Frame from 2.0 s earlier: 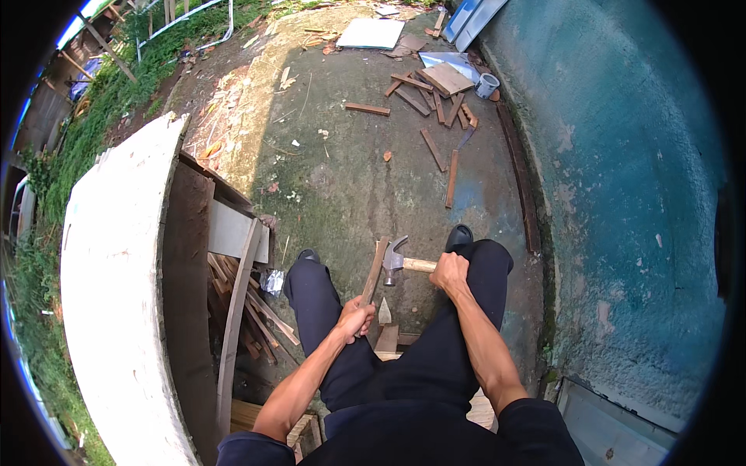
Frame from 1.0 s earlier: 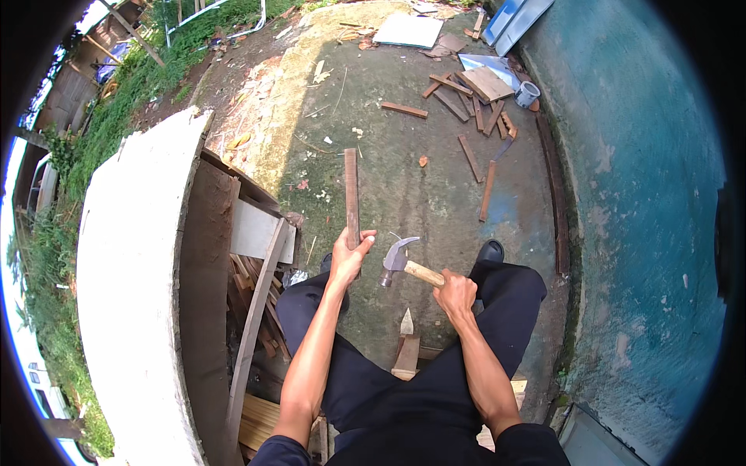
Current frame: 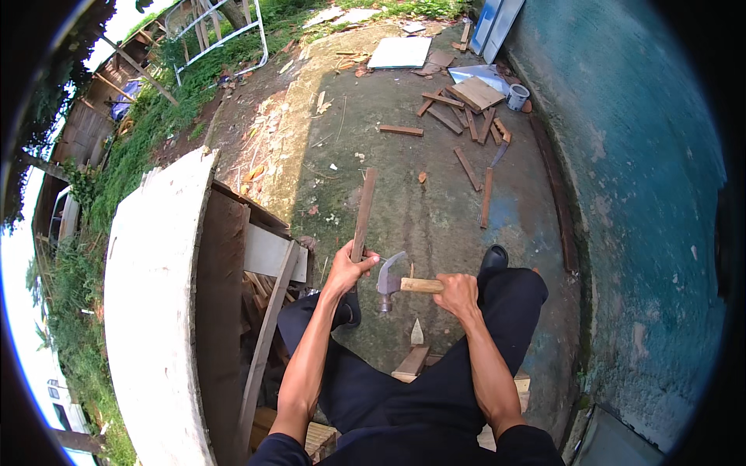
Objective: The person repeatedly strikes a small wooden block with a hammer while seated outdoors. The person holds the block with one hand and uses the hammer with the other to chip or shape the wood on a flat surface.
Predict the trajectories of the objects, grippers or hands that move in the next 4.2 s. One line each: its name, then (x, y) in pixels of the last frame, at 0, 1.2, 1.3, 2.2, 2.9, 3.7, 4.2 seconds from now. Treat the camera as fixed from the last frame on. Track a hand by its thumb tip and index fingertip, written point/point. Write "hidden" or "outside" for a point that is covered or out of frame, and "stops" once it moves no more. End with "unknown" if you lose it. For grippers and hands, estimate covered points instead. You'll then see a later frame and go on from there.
claw hammer with wooden handle: (413, 285) (407, 275) (410, 279) (411, 275) (247, 339) (199, 367) (187, 356)
short brown wooden block: (364, 216) (161, 242) (170, 238) (216, 279) (194, 396) (188, 390) (187, 388)
left hand: (380, 259)/(372, 251) (184, 265)/(174, 263) (189, 264)/(179, 262) (201, 315)/(238, 291) (204, 402)/(189, 388) (199, 377)/(196, 368) (209, 378)/(190, 372)
right hand: (437, 292)/(438, 283) (425, 289)/(429, 277) (426, 292)/(430, 280) (395, 293)/(400, 287) (254, 363)/(250, 341) (207, 381)/(195, 361) (202, 366)/(190, 353)

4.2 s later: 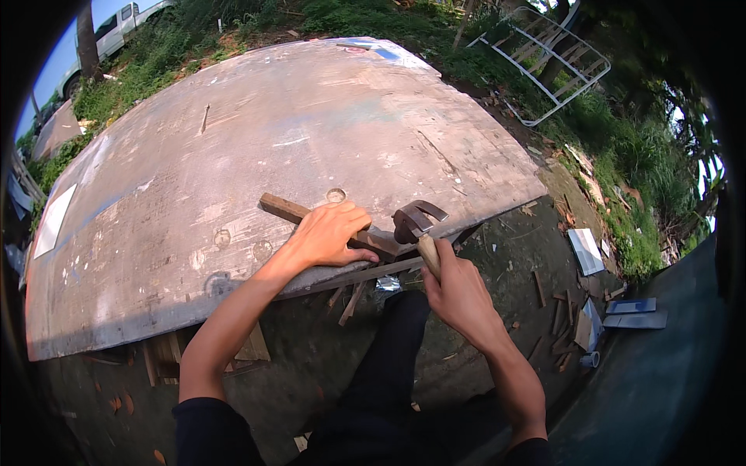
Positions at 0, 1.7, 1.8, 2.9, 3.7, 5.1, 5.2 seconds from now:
claw hammer with wooden handle: (427, 246) (420, 230) (422, 230) (443, 243) (437, 243) (426, 226) (418, 244)
short brown wooden block: (330, 227) (324, 236) (324, 236) (321, 231) (414, 188) (451, 194) (453, 183)
left hand: (375, 262)/(359, 229) (364, 263)/(345, 243) (364, 264)/(345, 244) (300, 245)/(294, 217) (455, 132)/(442, 129) (494, 179)/(468, 150) (497, 177)/(472, 143)

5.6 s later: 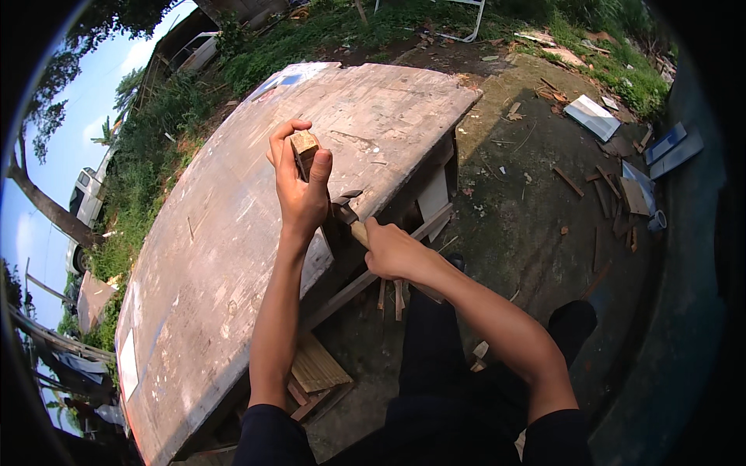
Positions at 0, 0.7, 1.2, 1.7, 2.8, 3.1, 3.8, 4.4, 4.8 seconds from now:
claw hammer with wooden handle: (358, 230) (388, 226) (394, 226) (396, 231) (438, 221) (414, 194) (375, 175) (367, 170) (402, 199)
short brown wooden block: (310, 172) (268, 244) (280, 274) (289, 238) (311, 223) (312, 225) (315, 226) (314, 224) (309, 224)
left hand: (328, 147)/(317, 142) (211, 231)/(210, 220) (297, 277)/(280, 250) (319, 217)/(317, 203) (353, 216)/(344, 198) (351, 220)/(343, 202) (357, 221)/(345, 202) (354, 224)/(344, 200) (287, 249)/(280, 228)
right hand: (368, 255)/(376, 240) (386, 246)/(393, 241) (392, 245)/(400, 238) (392, 252)/(400, 244) (430, 241)/(436, 233) (408, 211)/(413, 199) (377, 192)/(384, 172) (379, 191)/(374, 164) (410, 221)/(414, 203)

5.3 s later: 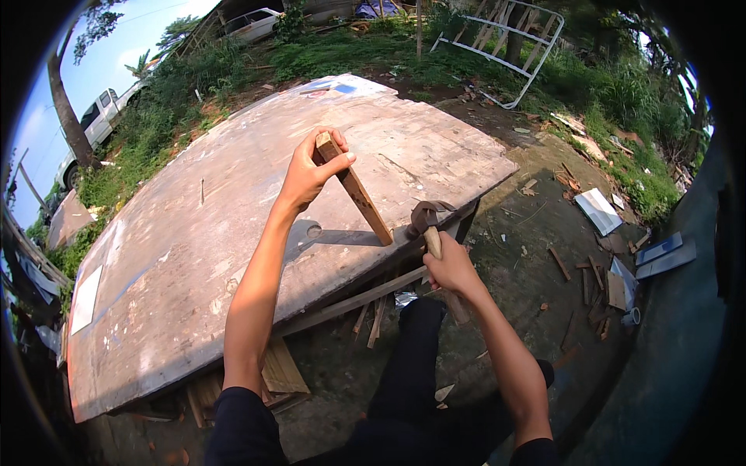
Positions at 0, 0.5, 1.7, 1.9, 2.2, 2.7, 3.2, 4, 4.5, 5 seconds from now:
claw hammer with wooden handle: (431, 236) (415, 231) (410, 230) (411, 232) (426, 236) (423, 242) (425, 243) (425, 246) (431, 244) (431, 246)
short brown wooden block: (356, 190) (373, 190) (358, 194) (339, 198) (313, 231) (306, 245) (318, 244) (324, 248) (339, 228) (339, 225)
left hand: (354, 155)/(342, 142) (373, 130)/(369, 140) (338, 129)/(342, 142) (305, 147)/(311, 155) (263, 207)/(257, 217) (259, 230)/(228, 252) (333, 257)/(319, 227) (348, 259)/(341, 238) (361, 223)/(361, 219) (358, 218)/(354, 217)
right hand: (428, 257)/(431, 250) (416, 252)/(425, 236) (412, 253)/(419, 239) (413, 253)/(418, 244) (425, 254)/(433, 245) (424, 264)/(433, 251) stops

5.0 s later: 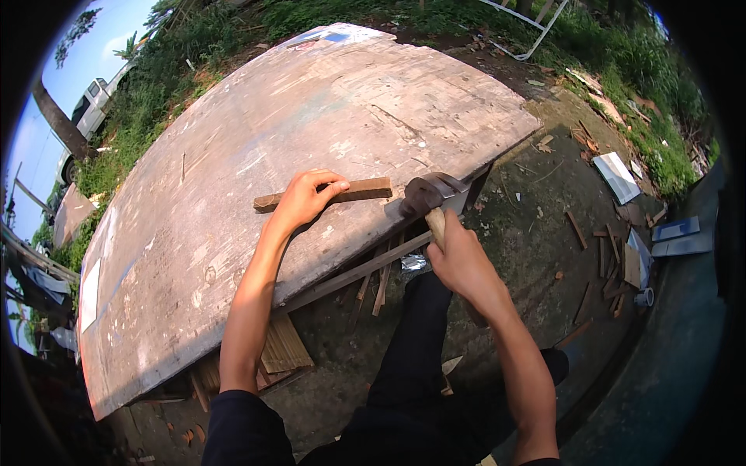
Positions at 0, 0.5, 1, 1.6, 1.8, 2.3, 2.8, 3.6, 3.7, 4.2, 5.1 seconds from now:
claw hammer with wooden handle: (436, 220) (443, 222) (370, 258) (371, 255) (399, 221) (373, 246) (453, 227) (433, 251) (434, 251) (416, 245) (425, 256)
short brown wooden block: (324, 195) (324, 209) (327, 209) (329, 209) (326, 208) (329, 209) (331, 204) (303, 193) (301, 192) (307, 186) (305, 195)
left hand: (346, 185)/(343, 183) (357, 216)/(352, 193) (347, 218)/(347, 194) (345, 214)/(349, 193) (344, 209)/(349, 192) (359, 216)/(348, 193) (345, 216)/(329, 190) (264, 107)/(279, 134) (263, 106)/(277, 134) (270, 101)/(281, 116) (269, 110)/(275, 126)
right hand: (432, 245)/(444, 227) (436, 242)/(446, 226) (380, 268)/(371, 236) (384, 262)/(380, 227) (398, 243)/(397, 210) (389, 253)/(383, 218) (440, 233)/(450, 223) (411, 255)/(416, 260) (412, 260)/(419, 261) (400, 257)/(412, 251) (398, 256)/(409, 252)

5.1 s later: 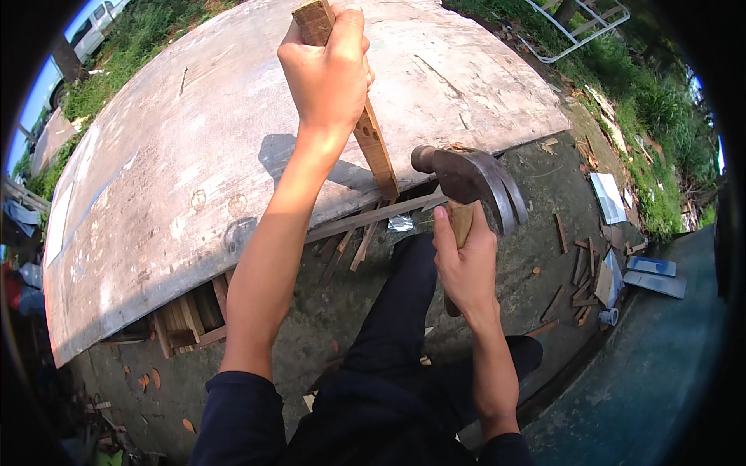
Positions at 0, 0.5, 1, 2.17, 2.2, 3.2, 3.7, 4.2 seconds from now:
claw hammer with wooden handle: (460, 216) (460, 207) (433, 194) (461, 214) (461, 214) (453, 211) (470, 202) (477, 203)
short brown wooden block: (361, 116) (370, 98) (348, 183) (339, 190) (340, 191) (357, 202) (351, 190) (351, 157)
left hand: (352, 12)/(350, 31) (410, 48)/(395, 62) (359, 202)/(357, 172) (317, 212)/(329, 175) (316, 214)/(331, 176) (337, 234)/(340, 189) (328, 234)/(334, 185) (369, 175)/(372, 135)
right hand: (435, 210)/(441, 208) (439, 206)/(443, 211) (421, 201)/(429, 211) (444, 213)/(444, 221) (444, 214)/(444, 221) (440, 206)/(445, 208) (452, 201)/(456, 203) (460, 201)/(462, 207)

